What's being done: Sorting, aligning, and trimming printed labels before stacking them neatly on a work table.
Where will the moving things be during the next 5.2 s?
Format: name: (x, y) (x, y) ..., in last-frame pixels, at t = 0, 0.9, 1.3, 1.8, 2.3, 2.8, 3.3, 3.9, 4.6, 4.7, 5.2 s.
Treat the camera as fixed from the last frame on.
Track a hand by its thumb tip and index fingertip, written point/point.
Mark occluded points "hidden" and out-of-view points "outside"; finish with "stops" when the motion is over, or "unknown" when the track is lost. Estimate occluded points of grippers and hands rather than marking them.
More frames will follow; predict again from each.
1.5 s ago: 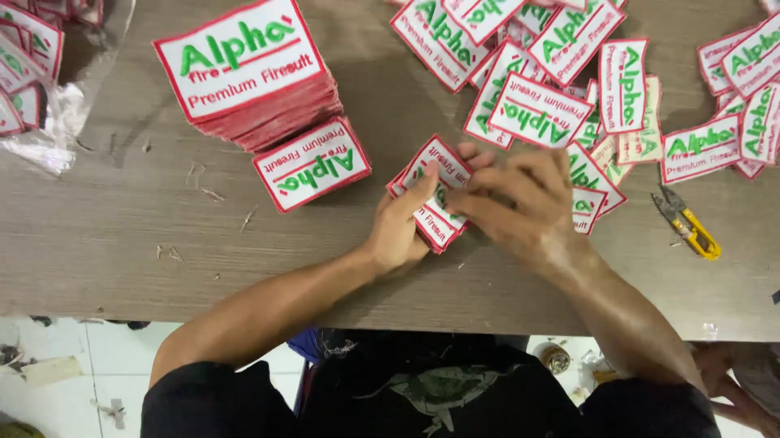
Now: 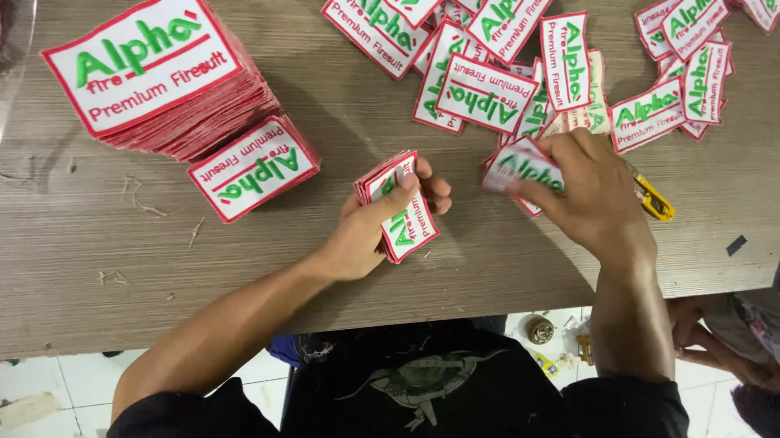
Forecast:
small bundle of red-edged Alpha labels: (397, 207) (371, 187) (365, 183) (382, 198) (357, 186) (373, 191) (419, 238) (417, 240) (415, 228) (412, 224) (389, 199)
red-edged white Alpha label: (526, 169) (435, 175) (548, 117) (413, 185) (383, 163) (395, 178) (432, 243) hidden hidden hidden hidden
red-edged white Alpha label: (522, 192) (418, 196) (419, 177) (412, 220) hidden hidden hidden hidden hidden hidden hidden
red-edged white Alpha label: (487, 94) (487, 94) (487, 94) (487, 94) (487, 94) (487, 94) (487, 94) (487, 94) (487, 94) (487, 94) (504, 74)
left hand: (410, 180)/(429, 176) (421, 180)/(396, 154) (417, 173)/(394, 154) (422, 190)/(417, 150) (372, 150)/(385, 130) (398, 175)/(407, 137) (427, 216)/(461, 222) (458, 288)/(471, 239) (444, 265)/(453, 203) (442, 263)/(452, 193) (422, 220)/(416, 167)
right hand: (510, 189)/(536, 149) (465, 180)/(464, 166) (566, 134)/(553, 127) (434, 212)/(435, 196) (492, 194)/(491, 229) (452, 227)/(460, 188) (415, 306)/(481, 210) (427, 258)/(421, 248) (469, 291)/(442, 142) (472, 163)/(480, 91) (487, 101)/(495, 88)

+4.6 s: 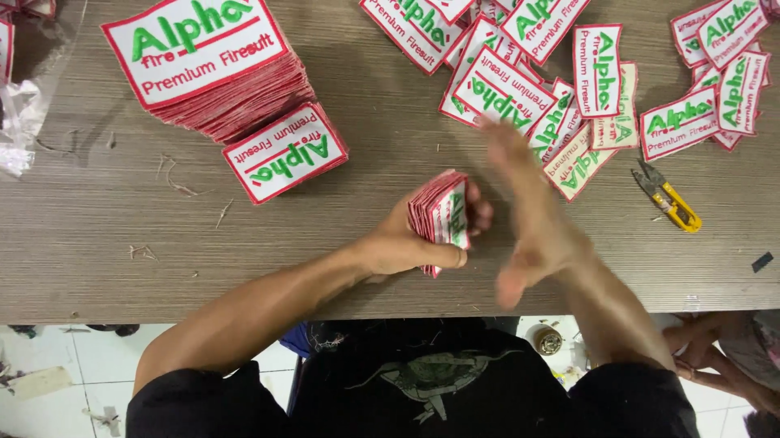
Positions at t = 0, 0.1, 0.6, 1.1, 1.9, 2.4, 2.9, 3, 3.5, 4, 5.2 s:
small bundle of red-edged Alpha labels: (440, 220) (437, 216) (416, 190) (411, 182) (410, 177) (415, 178) (427, 213) (428, 218) (474, 293) (459, 247) (411, 177)
red-edged white Alpha label: (502, 92) (502, 92) (540, 72) (556, 104) (418, 167) (421, 172) hidden hidden hidden hidden hidden
red-edged white Alpha label: (470, 73) (470, 73) (470, 73) (470, 73) (470, 73) (470, 73) (470, 73) (470, 73) (409, 135) (449, 96) (479, 180)
left hand: (467, 259)/(479, 198) (465, 256)/(478, 187) (447, 213)/(445, 160) (447, 183)/(437, 146) (438, 178)/(442, 138) (439, 184)/(447, 140) (474, 236)/(474, 194) (470, 241)/(476, 199) (468, 323)/(511, 285) (484, 275)/(495, 227) (463, 191)/(441, 147)
right hand: (493, 283)/(475, 135) (503, 158)/(515, 87) (519, 98)/(527, 87) (539, 127)/(542, 143) (458, 194)/(458, 172) (531, 297)/(497, 266) (440, 267)/(446, 207) (451, 279)/(447, 181) (440, 136)/(452, 109) (496, 100)/(493, 95) (489, 160)/(490, 125)

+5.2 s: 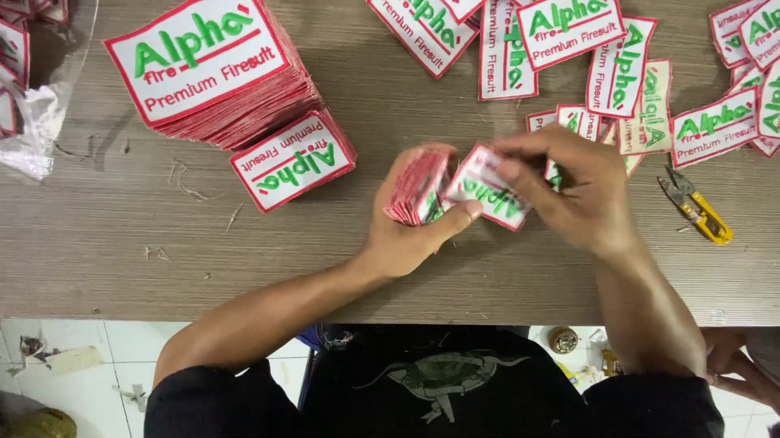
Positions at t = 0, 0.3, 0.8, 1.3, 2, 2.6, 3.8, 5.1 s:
small bundle of red-edged Alpha labels: (419, 186) (411, 183) (442, 204) (423, 189) (412, 182) (418, 192) (444, 213) (445, 220)
yellow thread snips: (697, 206) (697, 206) (697, 206) (697, 206) (697, 206) (697, 206) (703, 210) (545, 225)
red-edged white Alpha label: (491, 189) (495, 185) (508, 220) (498, 200) (485, 174) (486, 185) (463, 222) (462, 231)
left hand: (473, 202)/(451, 155) (461, 190)/(443, 152) (476, 216)/(469, 171) (467, 203)/(449, 157) (458, 184)/(440, 146) (463, 190)/(455, 167) (487, 213)/(487, 201) (492, 229)/(480, 203)
right hand: (501, 169)/(504, 134) (504, 180)/(514, 131) (536, 190)/(521, 143) (625, 96)/(596, 120) (501, 177)/(517, 189) (625, 102)/(592, 122) (700, 222)/(721, 221) (519, 226)/(535, 216)

